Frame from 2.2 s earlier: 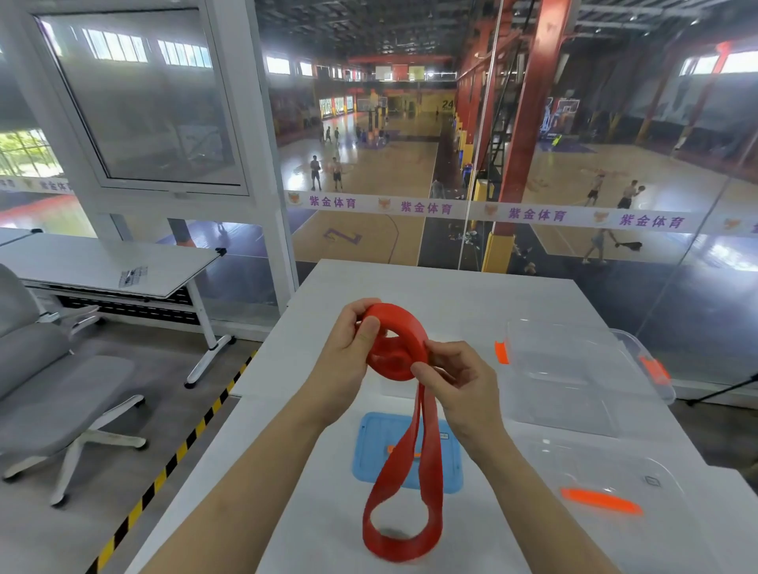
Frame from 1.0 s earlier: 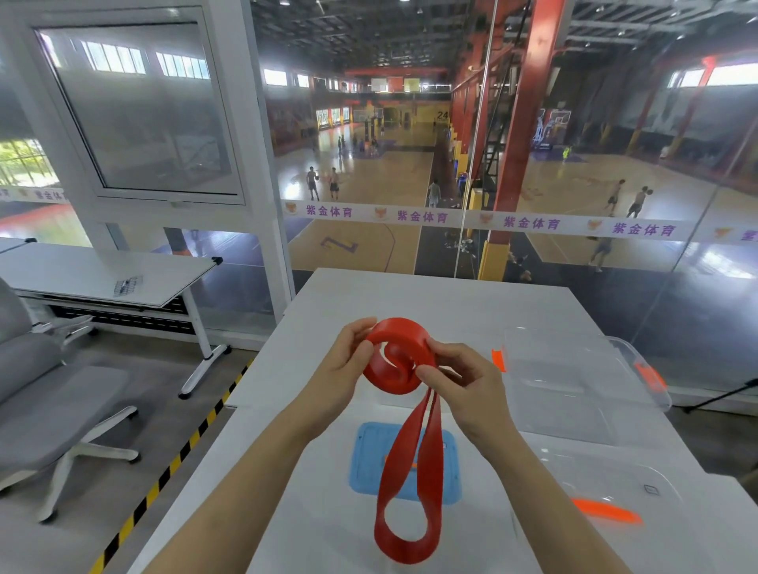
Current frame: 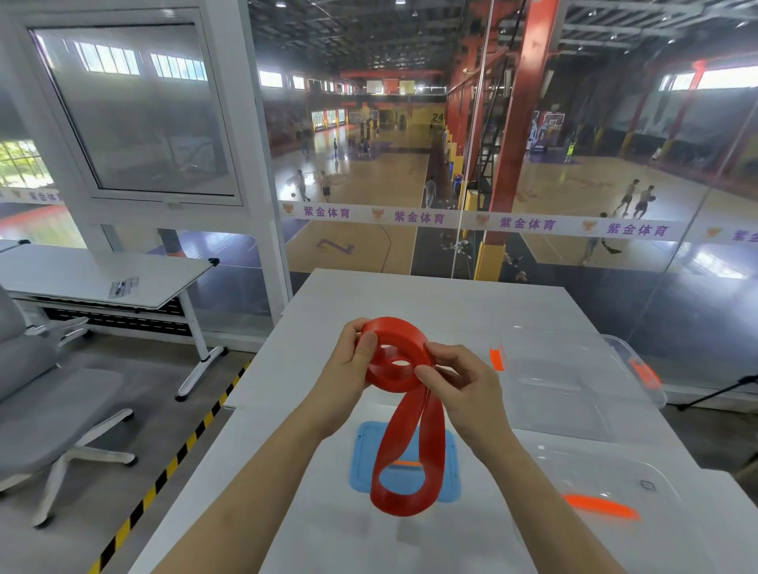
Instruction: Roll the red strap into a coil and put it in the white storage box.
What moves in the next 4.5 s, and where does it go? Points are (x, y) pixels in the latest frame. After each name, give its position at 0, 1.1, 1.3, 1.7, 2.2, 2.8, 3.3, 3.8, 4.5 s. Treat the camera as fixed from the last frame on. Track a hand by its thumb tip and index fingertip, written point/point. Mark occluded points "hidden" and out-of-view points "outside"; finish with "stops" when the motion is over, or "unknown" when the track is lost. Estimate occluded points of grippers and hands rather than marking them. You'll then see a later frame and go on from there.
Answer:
red strap: (405, 396) (413, 381) (423, 390) (424, 388) (420, 376) (393, 353) (396, 337) (375, 349) (382, 335)
left hand: (372, 331)/(382, 323) (373, 323)/(390, 317) (388, 324)/(387, 302) (392, 333)/(397, 314) (373, 314)/(378, 303) (332, 302)/(341, 295) (326, 302)/(339, 293) (293, 325)/(306, 318) (330, 304)/(341, 299)
right hand: (418, 368)/(423, 346) (429, 356)/(439, 339) (434, 355)/(441, 337) (430, 366)/(438, 338) (436, 375)/(437, 371) (425, 410)/(421, 412) (438, 404)/(429, 405) (467, 387)/(458, 379) (451, 381)/(445, 386)

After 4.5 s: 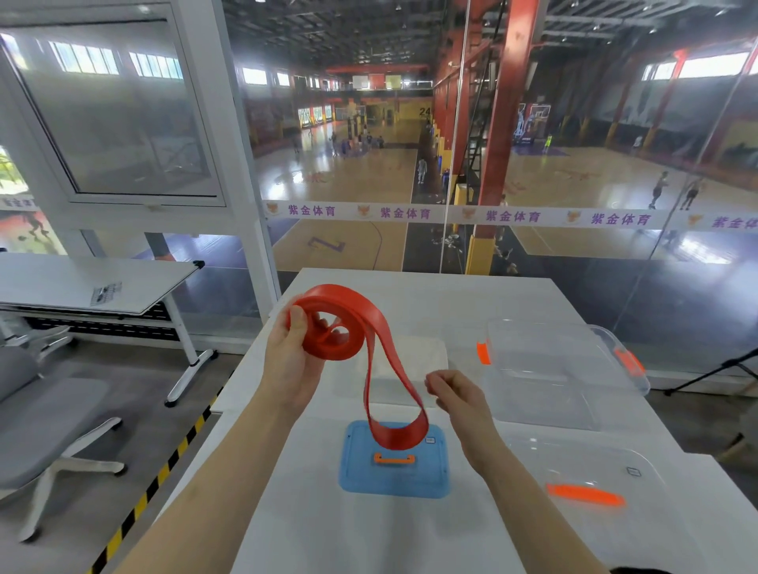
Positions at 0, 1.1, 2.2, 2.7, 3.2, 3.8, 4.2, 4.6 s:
red strap: (359, 335) (378, 374) (391, 376) (396, 399) (371, 357) (383, 354) (400, 354) (398, 355)
left hand: (303, 306)/(316, 300) (340, 322)/(358, 320) (360, 330)/(364, 322) (367, 339)/(383, 335) (325, 334)/(341, 322) (341, 335)/(354, 326) (392, 310)/(398, 306) (382, 314)/(397, 317)
right hand: (432, 379)/(426, 384) (401, 358)/(410, 335) (411, 356)/(415, 351) (400, 360)/(407, 356) (396, 359)/(408, 358) (397, 357)/(413, 345) (420, 341)/(431, 328) (414, 333)/(416, 321)

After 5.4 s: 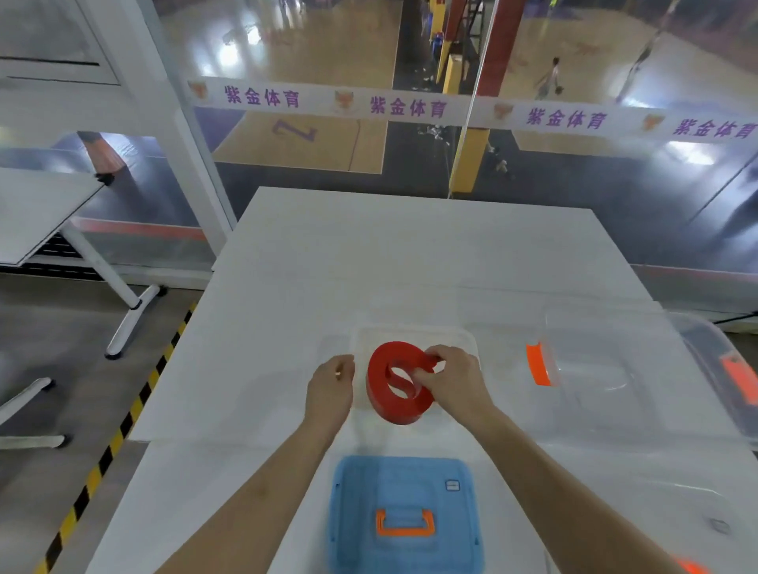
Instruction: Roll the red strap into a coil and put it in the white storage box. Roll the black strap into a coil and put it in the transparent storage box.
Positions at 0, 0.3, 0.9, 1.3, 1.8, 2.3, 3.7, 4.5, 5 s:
red strap: (400, 381) (393, 369) (387, 386) (384, 380) (393, 369) stops
left hand: (349, 363)/(356, 359) (349, 377)/(351, 362) (343, 384)/(343, 359) (350, 382)/(349, 369) (423, 471)/(423, 434) outside outside outside outside
right hand: (415, 372)/(418, 365) (408, 362)/(411, 362) (390, 383)/(404, 373) (402, 374)/(404, 364) (495, 494)/(491, 465) outside outside outside outside

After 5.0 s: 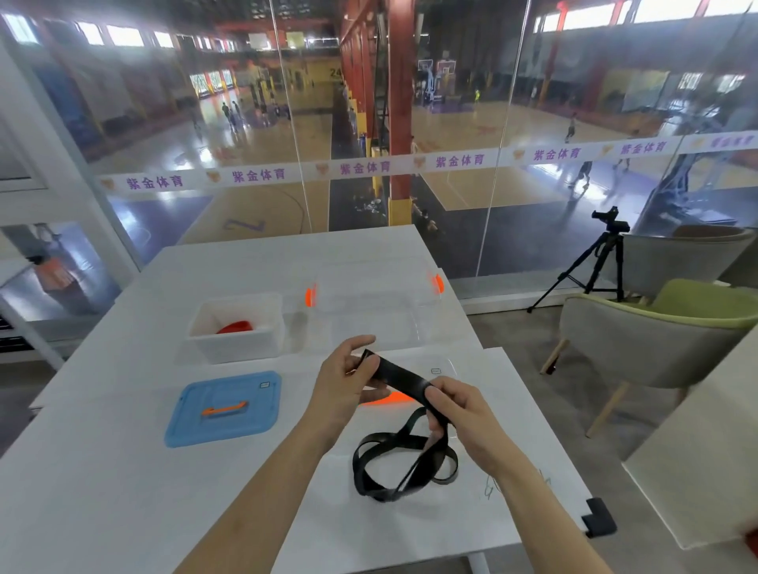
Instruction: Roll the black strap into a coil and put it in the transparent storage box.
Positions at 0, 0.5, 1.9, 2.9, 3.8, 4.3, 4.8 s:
black strap: (409, 440) (409, 441) (406, 436) (408, 449) (413, 435) (401, 420) (413, 414)
left hand: (375, 357)/(378, 344) (383, 362)/(386, 356) (381, 391)/(399, 374) (391, 376)/(393, 368) (384, 340)/(389, 328) (372, 316)/(379, 308) (347, 326)/(349, 319)
right hand: (426, 388)/(425, 405) (421, 392)/(415, 403) (412, 385)/(411, 386) (423, 417)/(422, 414) (419, 407)/(421, 397) (410, 394)/(412, 379) (411, 370)/(406, 358)

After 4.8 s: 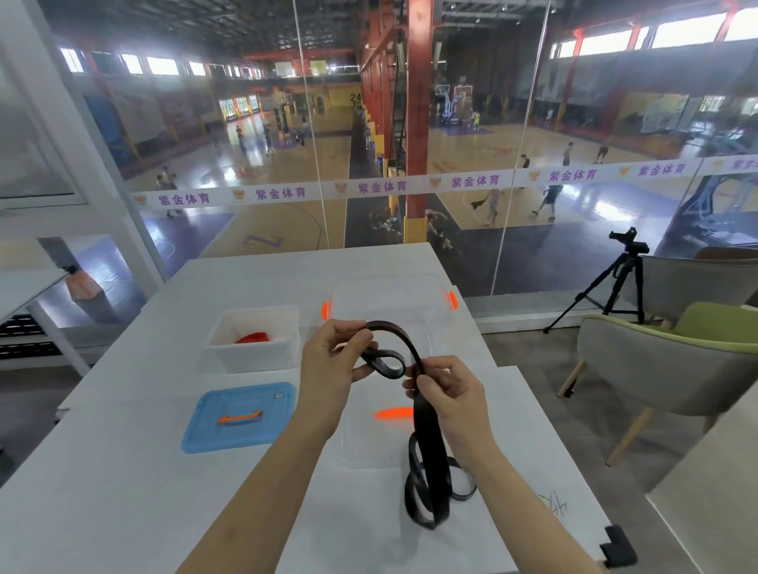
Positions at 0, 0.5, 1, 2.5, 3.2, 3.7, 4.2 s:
black strap: (425, 426) (395, 431) (422, 433) (423, 429) (433, 429) (422, 424) (427, 412)
left hand: (363, 335)/(365, 328) (360, 345)/(360, 344) (400, 381)/(393, 387) (391, 366)/(398, 350) (383, 377)/(389, 367) (392, 367)/(410, 356) (388, 361)/(403, 342)
right hand: (423, 381)/(419, 368) (407, 387)/(411, 373) (433, 372)/(436, 362) (427, 395)/(430, 378) (433, 395)/(430, 382) (425, 400)/(431, 383) (426, 384)/(429, 374)

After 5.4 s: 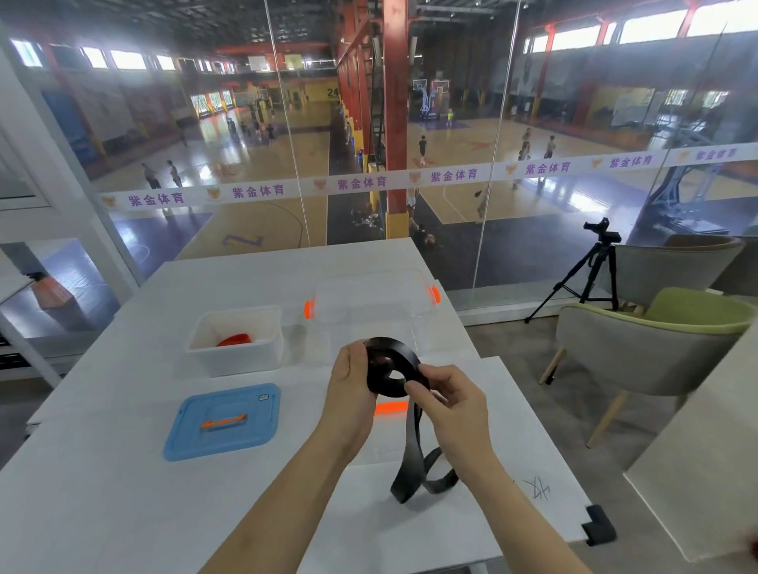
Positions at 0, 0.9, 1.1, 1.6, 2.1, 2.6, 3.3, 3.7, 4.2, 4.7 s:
black strap: (406, 402) (408, 396) (411, 395) (419, 395) (414, 392) (426, 409) (420, 392) (435, 408) (410, 383) (421, 401)
left hand: (356, 346)/(378, 344) (371, 341)/(388, 330) (373, 343)/(390, 333) (388, 338)/(397, 328) (375, 340)/(390, 326) (402, 361)/(413, 355) (386, 342)/(401, 331) (416, 364)/(425, 343) (376, 340)/(395, 334) (394, 354)/(404, 339)
right hand: (411, 387)/(416, 375) (415, 381)/(421, 361) (419, 373)/(425, 356) (421, 362)/(428, 352) (425, 369)/(432, 355) (423, 381)/(425, 361) (440, 372)/(446, 355) (431, 382)/(435, 366) (434, 375)/(444, 348) (426, 377)/(433, 364)

